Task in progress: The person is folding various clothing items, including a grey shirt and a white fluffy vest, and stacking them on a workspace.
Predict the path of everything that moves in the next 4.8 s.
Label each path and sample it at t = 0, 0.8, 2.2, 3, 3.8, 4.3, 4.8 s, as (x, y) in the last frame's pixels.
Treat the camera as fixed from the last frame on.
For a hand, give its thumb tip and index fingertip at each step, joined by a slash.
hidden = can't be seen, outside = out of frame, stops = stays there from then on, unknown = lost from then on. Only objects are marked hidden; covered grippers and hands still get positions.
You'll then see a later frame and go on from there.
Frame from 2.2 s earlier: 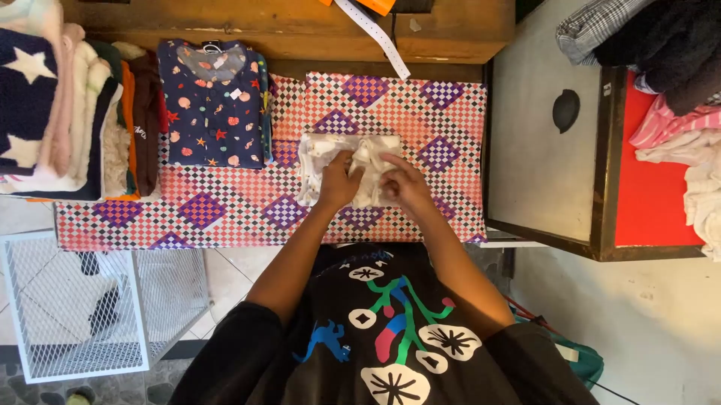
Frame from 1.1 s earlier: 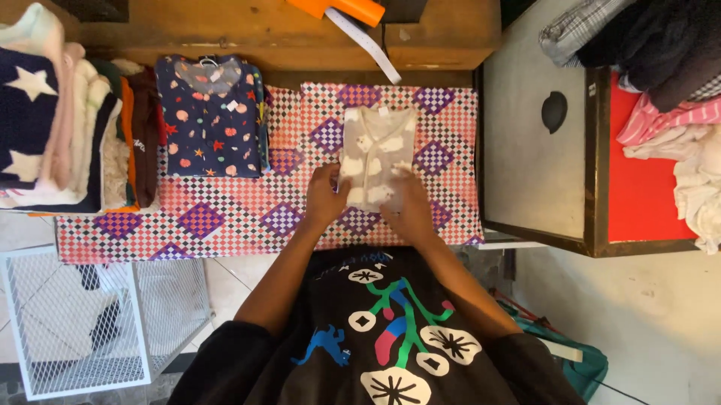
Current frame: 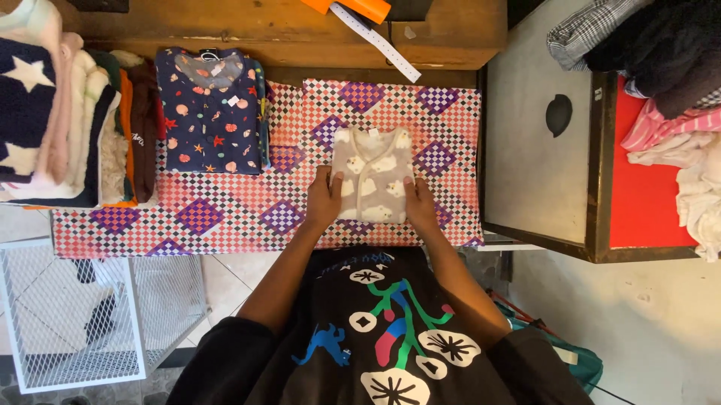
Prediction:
beige fleece vest with white bears: (373, 175) (373, 172) (190, 113) (191, 106) (210, 107) stops
left hand: (340, 172)/(336, 174) (359, 158)/(361, 134) (179, 145)/(167, 132) (159, 89)/(162, 78) (250, 207)/(264, 193) (406, 231)/(420, 231) outside
right hand: (410, 177)/(403, 188) (380, 165)/(393, 141) (231, 141)/(251, 119) (201, 130)/(212, 94) (243, 210)/(247, 199) (412, 241)/(416, 230) outside

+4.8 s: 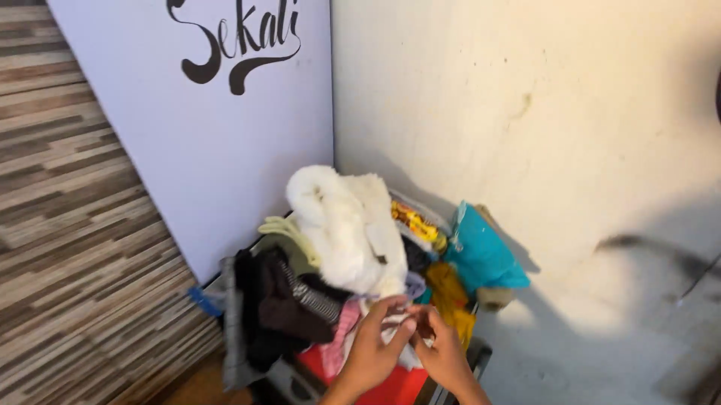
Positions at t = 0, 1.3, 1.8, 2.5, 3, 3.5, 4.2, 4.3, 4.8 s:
grey long-sleeved shirt: hidden (427, 322) outside outside outside outside outside outside outside
left hand: (410, 322)/(407, 300) (402, 317)/(391, 297) outside outside outside outside outside outside outside
right hand: (409, 326)/(405, 310) (472, 335)/(470, 333) outside outside outside outside outside outside outside

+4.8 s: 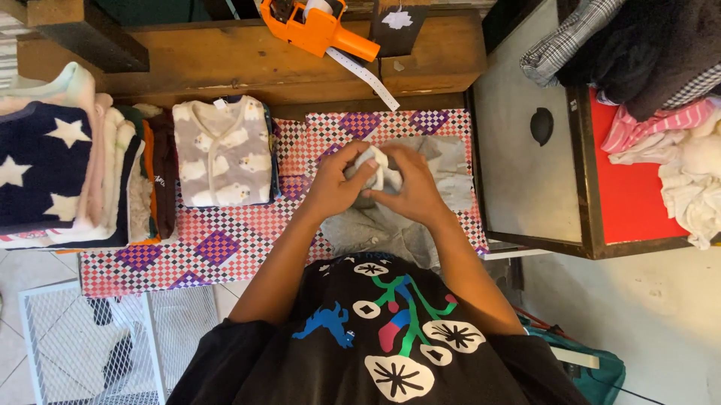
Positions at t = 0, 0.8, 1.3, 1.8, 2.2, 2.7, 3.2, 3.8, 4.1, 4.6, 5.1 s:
grey long-sleeved shirt: (389, 208) (385, 204) (382, 206) (379, 205) (379, 198) (377, 195) (378, 197) (380, 197) (379, 196) (380, 194) (375, 190)
left hand: (373, 163)/(378, 158) (347, 172)/(357, 159) (349, 167)/(338, 179) (341, 160)/(329, 170) (345, 181)/(346, 141) (328, 163)/(331, 136) (377, 175)/(378, 181) (361, 163)/(370, 177) (356, 161)/(360, 175) (363, 165)/(370, 173) (350, 145)/(348, 144)
right hand: (363, 194)/(377, 153) (404, 191)/(409, 183) (380, 182)/(387, 152) (375, 169)/(379, 171) (396, 187)/(400, 183) (419, 189)/(419, 174) (432, 151)/(421, 132) (393, 177)/(405, 176) (395, 166)/(417, 168) (397, 167)/(402, 161) (399, 170)/(404, 180)

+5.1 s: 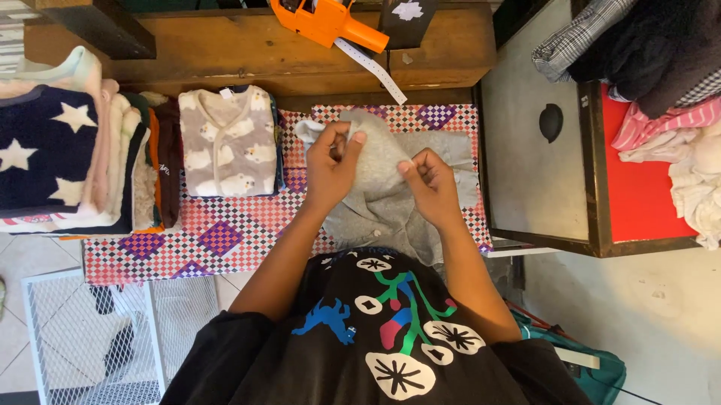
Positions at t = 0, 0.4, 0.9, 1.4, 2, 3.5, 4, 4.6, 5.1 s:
grey long-sleeved shirt: (381, 182) (391, 180) (380, 184) (390, 179) (380, 181) (368, 170) (369, 175) (372, 171) (375, 174)
left hand: (357, 136)/(355, 135) (380, 170)/(382, 168) (354, 139)/(360, 151) (389, 184)/(389, 186) (368, 147)/(377, 140) (362, 203)/(360, 196) (368, 167)/(367, 158) (380, 185)/(382, 190) (353, 139)/(356, 130)
right hand: (405, 162)/(410, 173) (422, 132)/(423, 125) (397, 174)/(400, 169) (406, 150)/(399, 156) (393, 161)/(407, 144) (394, 194)/(410, 193) (378, 219)/(389, 216) (391, 171)/(397, 185) (382, 210)/(387, 191)

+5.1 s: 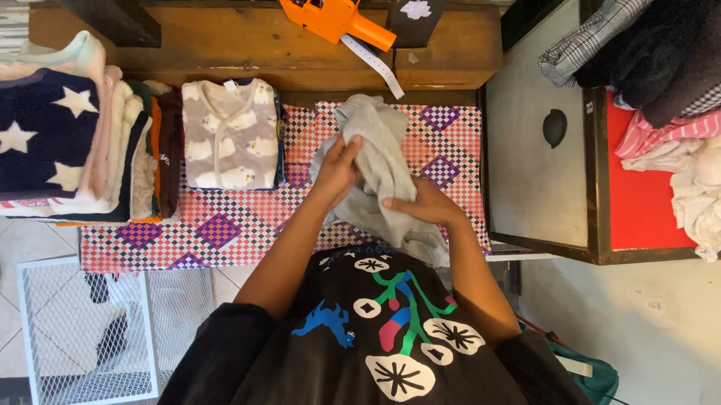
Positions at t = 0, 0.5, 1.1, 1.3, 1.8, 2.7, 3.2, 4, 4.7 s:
grey long-sleeved shirt: (377, 172) (381, 164) (382, 169) (379, 170) (382, 170) (383, 169) (396, 158) (387, 156) (395, 141)
left hand: (357, 136)/(360, 127) (375, 193)/(375, 178) (399, 214)/(402, 167) (393, 167)/(389, 182) (380, 171)/(396, 178) (371, 142)/(384, 148) (410, 172)/(399, 169) (373, 138)/(387, 133) (381, 161)/(387, 156)
right hand: (382, 208)/(389, 190) (463, 142)/(429, 150) (407, 188)/(423, 153) (433, 156)/(451, 132) (412, 162)/(411, 166) (412, 174)/(429, 171) (446, 137)/(434, 133) (385, 184)/(379, 179) (398, 159)/(401, 144)

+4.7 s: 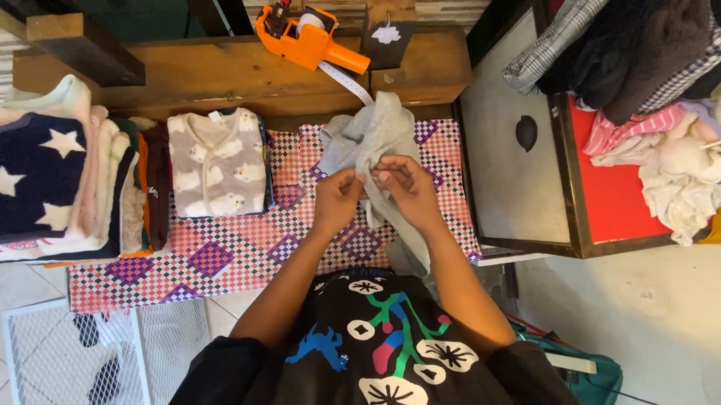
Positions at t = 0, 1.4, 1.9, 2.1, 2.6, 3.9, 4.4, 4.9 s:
left hand: (366, 178)/(372, 172) (367, 167)/(365, 170) (365, 178)/(360, 173) (370, 187)/(355, 195) (367, 194)/(361, 202) (372, 196)/(373, 199) (369, 192)/(359, 185) (375, 187)/(375, 190)
right hand: (382, 174)/(383, 160) (403, 183)/(401, 191) (405, 186)/(400, 186) (407, 186)/(402, 185) (397, 193)/(404, 177) (401, 183)/(402, 184) (387, 203)/(388, 207) (386, 211)/(388, 205)

